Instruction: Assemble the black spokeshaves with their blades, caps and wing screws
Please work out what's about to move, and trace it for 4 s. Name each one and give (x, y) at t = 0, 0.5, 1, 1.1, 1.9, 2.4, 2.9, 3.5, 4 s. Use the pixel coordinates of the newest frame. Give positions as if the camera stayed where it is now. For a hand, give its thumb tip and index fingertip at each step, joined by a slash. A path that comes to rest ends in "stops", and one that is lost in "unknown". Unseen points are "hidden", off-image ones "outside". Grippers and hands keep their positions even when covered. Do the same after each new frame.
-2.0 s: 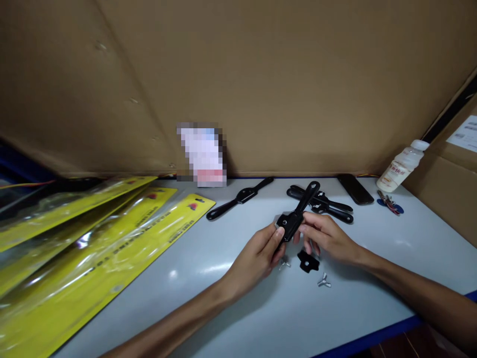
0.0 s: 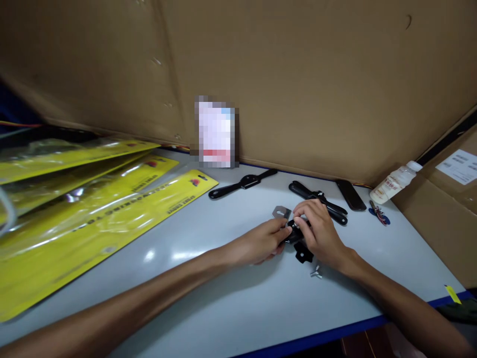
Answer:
left hand: (297, 228)/(288, 237) (294, 232)/(291, 237) (291, 232)/(290, 236) (292, 232)/(289, 236) (290, 233)/(296, 232) (291, 235)/(296, 232) (291, 236)/(297, 239) (292, 237)/(297, 239) (296, 238)/(294, 239)
right hand: (298, 217)/(294, 223) (296, 220)/(291, 224) (295, 227)/(290, 226) (293, 227)/(289, 230) (296, 230)/(292, 225) (297, 225)/(296, 227) (298, 225)/(295, 229) (296, 227)/(293, 234) (297, 229)/(291, 234)

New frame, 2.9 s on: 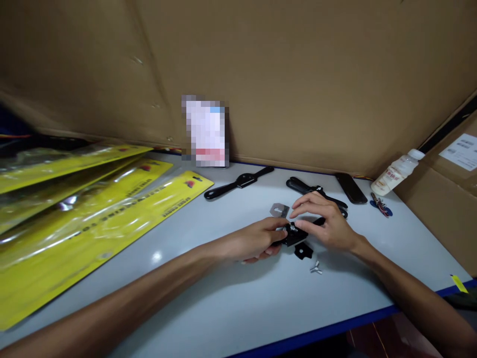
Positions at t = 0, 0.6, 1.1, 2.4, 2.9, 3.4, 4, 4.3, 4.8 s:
black spokeshave: (294, 234) (293, 235) (292, 236) (292, 238) (291, 237) (296, 228) (344, 184) (326, 192) (326, 190)
black spokeshave: (245, 180) (245, 180) (245, 180) (245, 180) (245, 180) (245, 180) (247, 180) (245, 182) (244, 192)
left hand: (289, 232)/(295, 236) (290, 234)/(295, 235) (293, 234)/(293, 236) (291, 236)/(293, 238) (290, 237)/(293, 239) (292, 217)/(296, 222) (244, 187)/(243, 177) (235, 192)/(244, 182) (247, 194)/(241, 190)
right hand: (294, 222)/(292, 226) (292, 224)/(291, 231) (294, 225)/(288, 231) (293, 225)/(293, 233) (287, 230)/(293, 232) (300, 205)/(313, 226) (342, 184)/(342, 193) (328, 197)/(332, 194) (303, 241)/(309, 237)

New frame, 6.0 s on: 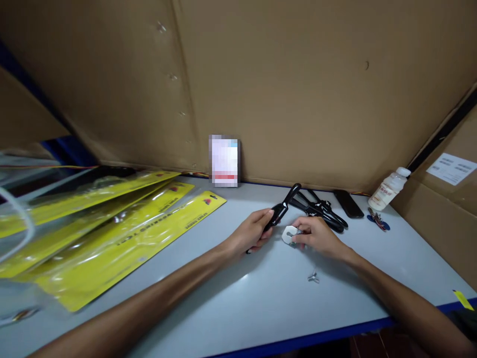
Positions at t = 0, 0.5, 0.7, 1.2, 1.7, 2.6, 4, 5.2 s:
black spokeshave: (277, 213) (287, 223) (287, 223) (288, 224) (286, 222) (287, 224) (289, 233) (291, 230)
slotted steel blade: (290, 235) (288, 220) (287, 221) (288, 220) (283, 219) (285, 221) hidden hidden
black spokeshave cap: hidden hidden hidden hidden (310, 234) (301, 235) (290, 230) (288, 227)
left hand: (277, 210)/(275, 223) (287, 219)/(282, 236) (288, 225)/(281, 238) (288, 224)/(283, 237) (284, 224)/(276, 234) (286, 224)/(278, 236) (288, 228)/(281, 243) (286, 232)/(277, 240)
right hand: (290, 239)/(292, 236) (293, 228)/(297, 229) (293, 228)/(296, 231) (294, 227)/(297, 229) (313, 219)/(319, 223) (298, 238)/(308, 236) (295, 223)/(300, 230) (315, 274)/(318, 275)

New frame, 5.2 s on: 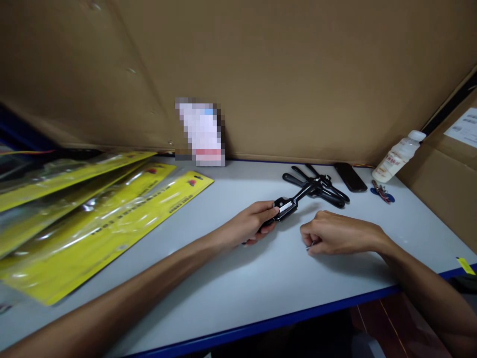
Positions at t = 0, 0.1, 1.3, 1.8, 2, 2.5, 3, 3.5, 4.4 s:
black spokeshave: (285, 208) (284, 207) (285, 216) (284, 216) (285, 218) (284, 216) (281, 221) (283, 219) (289, 220)
left hand: (281, 210)/(271, 220) (281, 210)/(271, 219) (286, 215)/(278, 223) (286, 217)/(282, 221) (285, 218)/(282, 222) (283, 211)/(282, 218) (284, 214)/(283, 219) (281, 214)/(280, 224) (288, 218)/(293, 222)
right hand: (314, 251)/(317, 252) (313, 248)/(314, 250) (298, 208)/(282, 210) (296, 207)/(277, 210) (299, 207)/(279, 212) (300, 210)/(279, 212) (288, 213)/(277, 216) (286, 212)/(284, 215) (286, 211)/(288, 215)

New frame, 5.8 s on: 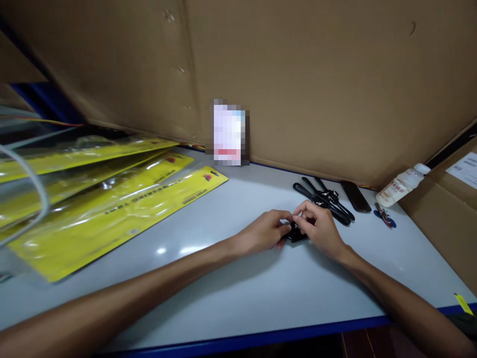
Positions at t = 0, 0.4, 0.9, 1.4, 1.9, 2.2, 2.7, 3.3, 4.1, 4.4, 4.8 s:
left hand: (293, 228)/(297, 231) (294, 229)/(298, 230) (297, 230)/(298, 235) (295, 231)/(294, 235) (295, 229)/(298, 235) (293, 229)/(298, 235) (293, 228)/(299, 234) (294, 231)/(297, 238) (294, 232)/(300, 234) (292, 226)/(294, 233) (289, 223)/(287, 231)
right hand: (295, 217)/(295, 220) (300, 224)/(295, 218) (292, 227)/(300, 232) (296, 221)/(301, 232) (298, 228)/(293, 223) (297, 223)/(306, 235) (297, 226)/(304, 230) (297, 223)/(305, 239) (307, 218)/(306, 226) (308, 217)/(306, 226) (306, 222)/(303, 232)

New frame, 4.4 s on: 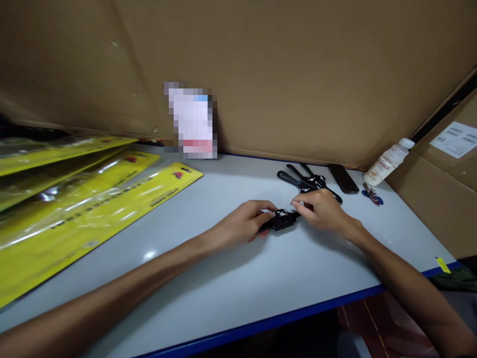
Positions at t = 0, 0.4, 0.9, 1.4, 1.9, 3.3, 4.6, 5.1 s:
right hand: (294, 204)/(293, 213) (290, 209)/(289, 220) (285, 212)/(280, 218) (294, 199)/(294, 211) (286, 210)/(280, 213) (284, 218)/(276, 215) (280, 210)/(288, 222) (284, 223)/(273, 218)

